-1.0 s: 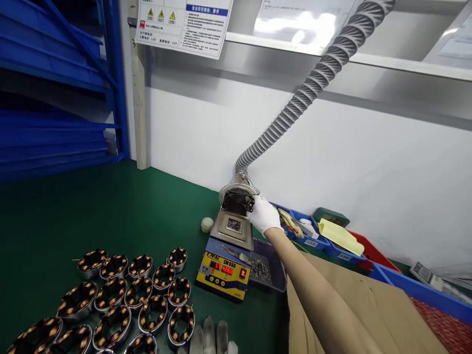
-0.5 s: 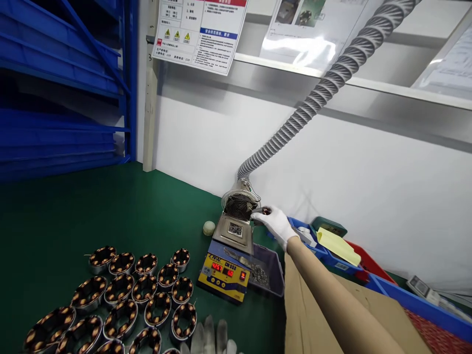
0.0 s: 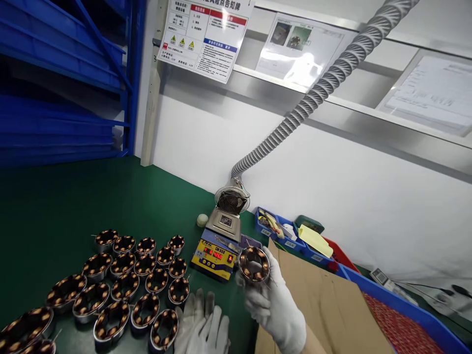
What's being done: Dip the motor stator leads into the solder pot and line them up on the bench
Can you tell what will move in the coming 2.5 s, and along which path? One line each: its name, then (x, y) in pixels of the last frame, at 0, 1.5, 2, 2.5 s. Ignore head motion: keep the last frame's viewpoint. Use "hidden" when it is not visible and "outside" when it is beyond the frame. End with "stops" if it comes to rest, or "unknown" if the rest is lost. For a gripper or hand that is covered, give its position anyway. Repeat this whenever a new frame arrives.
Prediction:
copper-wound motor stator: (37, 348) (37, 348) (37, 348) outside

